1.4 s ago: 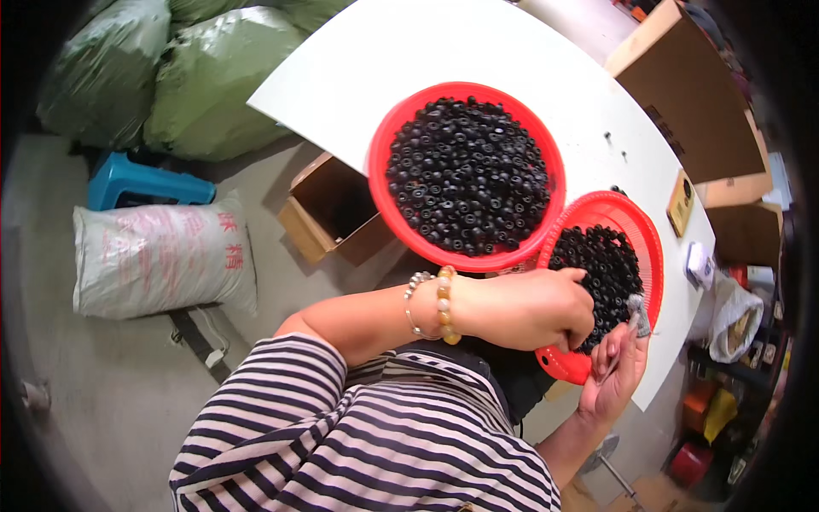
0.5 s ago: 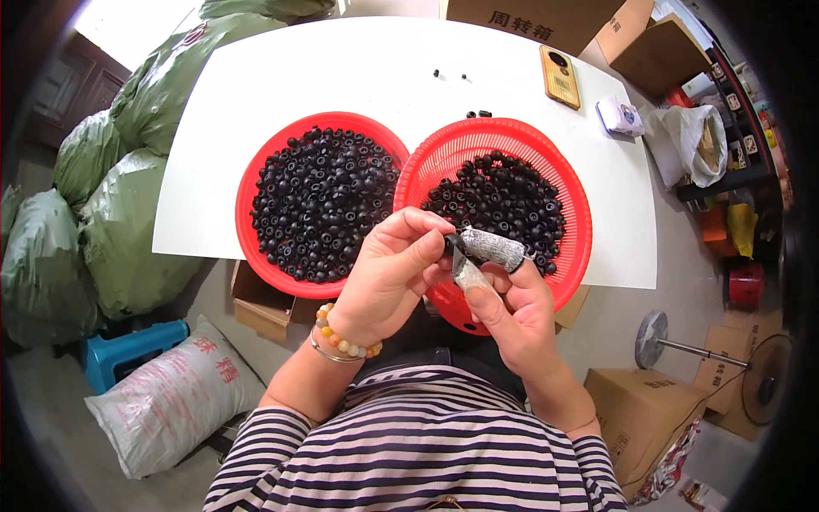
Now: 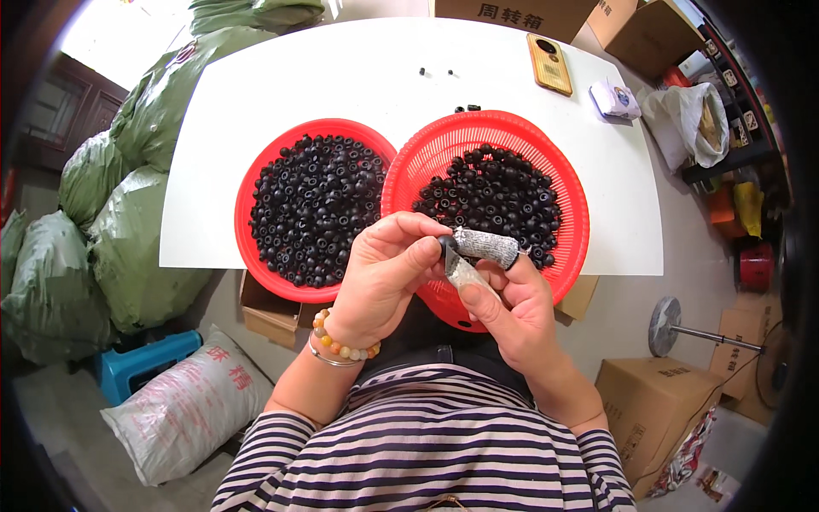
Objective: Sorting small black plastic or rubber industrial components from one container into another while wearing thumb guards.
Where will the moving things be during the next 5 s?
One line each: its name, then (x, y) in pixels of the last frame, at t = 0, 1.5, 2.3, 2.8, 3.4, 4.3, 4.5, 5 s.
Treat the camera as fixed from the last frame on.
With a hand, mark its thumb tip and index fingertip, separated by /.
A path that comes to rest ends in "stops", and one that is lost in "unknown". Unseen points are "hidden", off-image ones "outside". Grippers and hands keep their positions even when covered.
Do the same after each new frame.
small knife with tape-wrapped handle: hidden (492, 262) (484, 269) (525, 231) (523, 232) (515, 232) (516, 232) (492, 266)
small black rounded cap: (447, 244) (464, 247) (457, 255) (350, 213) hidden hidden hidden hidden
left hand: (431, 239)/(440, 228) (442, 221)/(465, 241) (439, 226)/(459, 241) (328, 193)/(349, 206) (495, 313)/(480, 294) (498, 306)/(491, 286) (486, 265)/(493, 244) (450, 232)/(471, 209)

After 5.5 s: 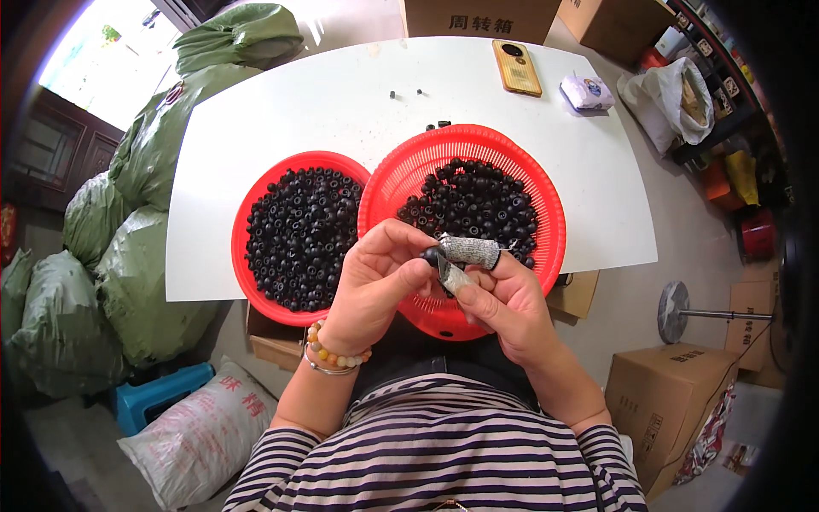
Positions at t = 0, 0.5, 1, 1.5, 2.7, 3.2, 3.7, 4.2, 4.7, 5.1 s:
small knife with tape-wrapped handle: (454, 278) (448, 277) (468, 256) (449, 281) (473, 238) (460, 285) (458, 285) (489, 241) stops
small black rounded cap: (431, 256) (431, 255) (431, 253) (430, 258) (442, 272) (436, 261) (435, 262) (335, 241) hidden hidden
left hand: (425, 258)/(427, 245) (423, 259)/(425, 244) (414, 242)/(433, 250) (406, 242)/(427, 258) (423, 245)/(446, 269) (415, 234)/(437, 260) (417, 237)/(437, 261) (317, 221)/(341, 246) (398, 257)/(386, 257) (453, 289)/(418, 281)
right hand: (468, 291)/(451, 252) (459, 294)/(447, 254) (481, 259)/(461, 237) (465, 291)/(448, 250) (473, 252)/(466, 217) (472, 298)/(452, 253) (472, 295)/(453, 254) (501, 249)/(483, 225) (499, 249)/(482, 228) (498, 253)/(480, 233)

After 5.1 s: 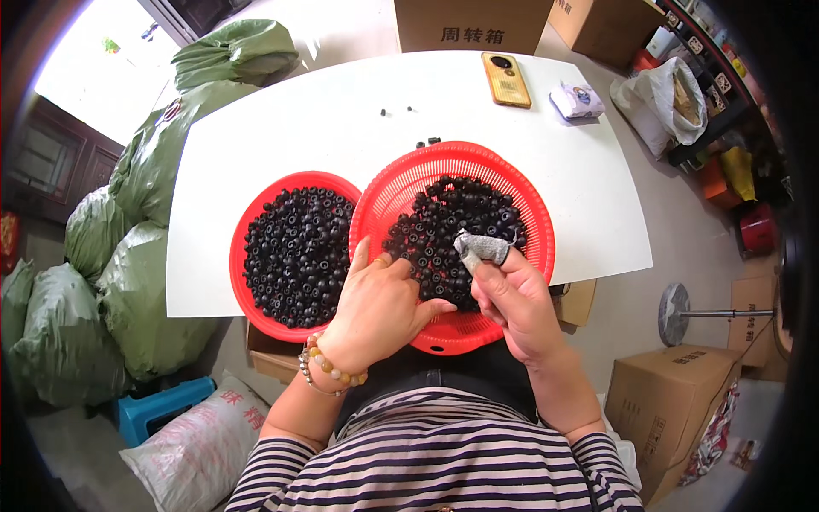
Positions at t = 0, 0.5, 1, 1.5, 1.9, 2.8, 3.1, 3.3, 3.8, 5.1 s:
small knife with tape-wrapped handle: (470, 260) (469, 262) (466, 262) (466, 261) (472, 260) (502, 267) (501, 268) (501, 267) (458, 282) (452, 290)
small black rounded cap: hidden hidden hidden (380, 264) (424, 252) (464, 273) (465, 270) (463, 283) (429, 256) (435, 262)
left hand: (443, 305)/(410, 297) (440, 295)/(404, 289) (436, 311)/(409, 305) (345, 215)/(400, 264) (396, 225)/(443, 214) (453, 286)/(469, 252) (451, 279)/(457, 262) (458, 289)/(461, 271) (413, 258)/(426, 251) (419, 261)/(436, 255)
right hand: (484, 268)/(467, 249) (482, 268)/(465, 257) (480, 268)/(463, 257) (478, 265)/(461, 251) (484, 267)/(465, 247) (476, 277)/(474, 256) (475, 275)/(475, 259) (476, 276)/(471, 262) (469, 294)/(457, 250) (455, 303)/(447, 262)

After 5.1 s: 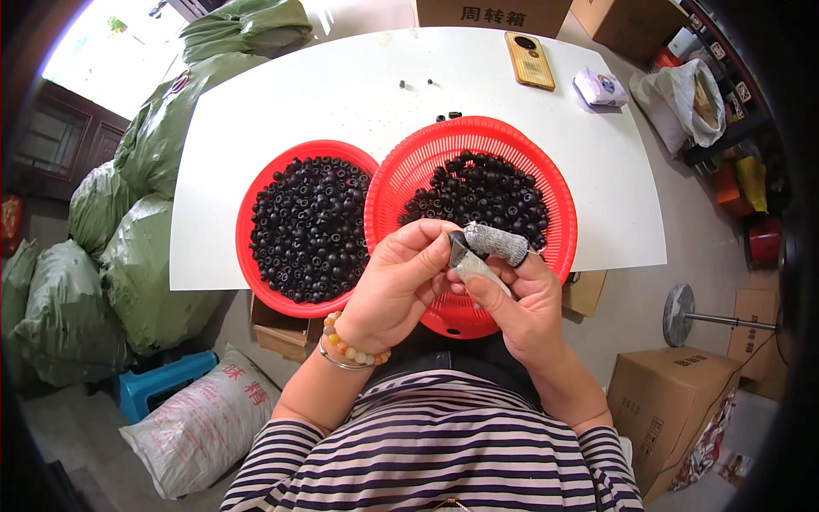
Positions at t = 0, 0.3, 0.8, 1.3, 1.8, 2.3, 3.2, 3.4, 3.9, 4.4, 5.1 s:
small knife with tape-wrapped handle: (475, 270) (479, 265) (476, 270) (482, 263) (525, 251) (548, 241) (545, 234) (523, 252) (499, 246) (485, 272) (477, 281)
small black rounded cap: (457, 239) (454, 238) (454, 236) (461, 249) (325, 215) hidden hidden hidden hidden hidden hidden
small black rounded cap: hidden hidden hidden hidden hidden hidden hidden (464, 235) (461, 244) (443, 233) (452, 245)
left hand: (441, 237)/(458, 231) (436, 234)/(458, 234) (436, 230)/(453, 241) (444, 238)/(462, 245) (324, 218)/(323, 214) (467, 273)/(472, 257) (482, 258)/(493, 241) (456, 239)/(464, 221) (449, 246)/(463, 222) (430, 230)/(446, 220) (444, 243)/(455, 226)
right hand: (476, 285)/(470, 240) (485, 282)/(475, 242) (478, 286)/(472, 234) (491, 278)/(479, 241) (498, 265)/(503, 220) (532, 241)/(513, 236) (537, 240)/(524, 255) (527, 248)/(511, 254) (507, 261)/(495, 237) (491, 286)/(485, 237) (475, 301)/(471, 245)

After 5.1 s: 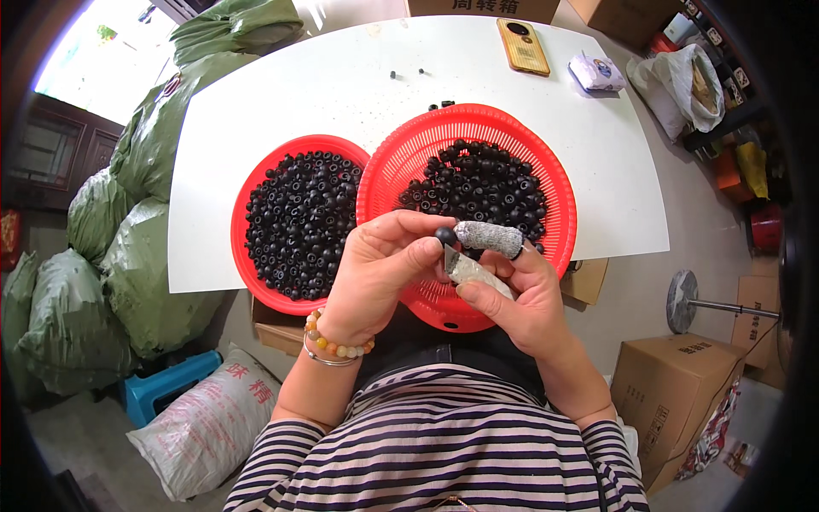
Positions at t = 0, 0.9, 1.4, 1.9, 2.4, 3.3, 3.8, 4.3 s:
small knife with tape-wrapped handle: (472, 274) (473, 262) (483, 239) (487, 229) (494, 227) (491, 230) (491, 229) (472, 255)
small black rounded cap: (445, 237) (450, 231) (448, 228) (344, 203) hidden hidden hidden hidden
left hand: (437, 235)/(448, 218) (437, 231)/(451, 214) (432, 227)/(452, 215) (337, 209)/(343, 197) (434, 247)/(412, 241) (397, 223)/(403, 224) (438, 233)/(441, 218) (422, 222)/(434, 207)
right hand: (471, 294)/(466, 236) (478, 278)/(470, 229) (496, 254)/(480, 223) (499, 240)/(481, 216) (505, 237)/(490, 219) (503, 240)/(487, 225) (504, 239)/(487, 223) (489, 268)/(472, 228)

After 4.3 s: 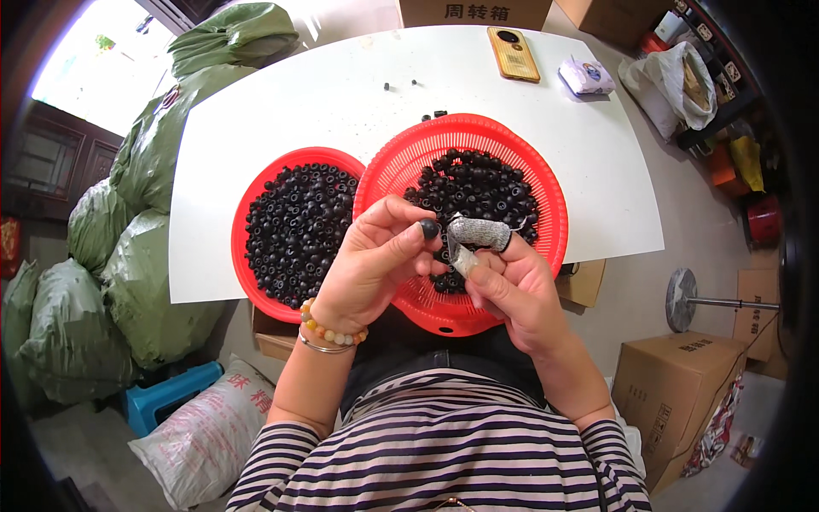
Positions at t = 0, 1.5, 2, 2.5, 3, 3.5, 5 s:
small knife with tape-wrapped handle: (463, 260) (465, 259) (467, 250) (461, 270) (466, 261) (477, 236) (481, 235)
small black rounded cap: (429, 229) (440, 239) (437, 233) (440, 244) (439, 247) (417, 238) hidden
left hand: (415, 229)/(426, 214) (429, 241)/(437, 225) (419, 225)/(439, 230) (417, 219)/(439, 236) (423, 223)/(439, 242) (399, 217)/(416, 234) (451, 254)/(448, 240)
right hand: (480, 272)/(463, 235) (473, 273)/(457, 241) (484, 262)/(469, 233) (469, 282)/(457, 234) (476, 273)/(460, 236) (493, 243)/(474, 223) (494, 244)/(478, 231)

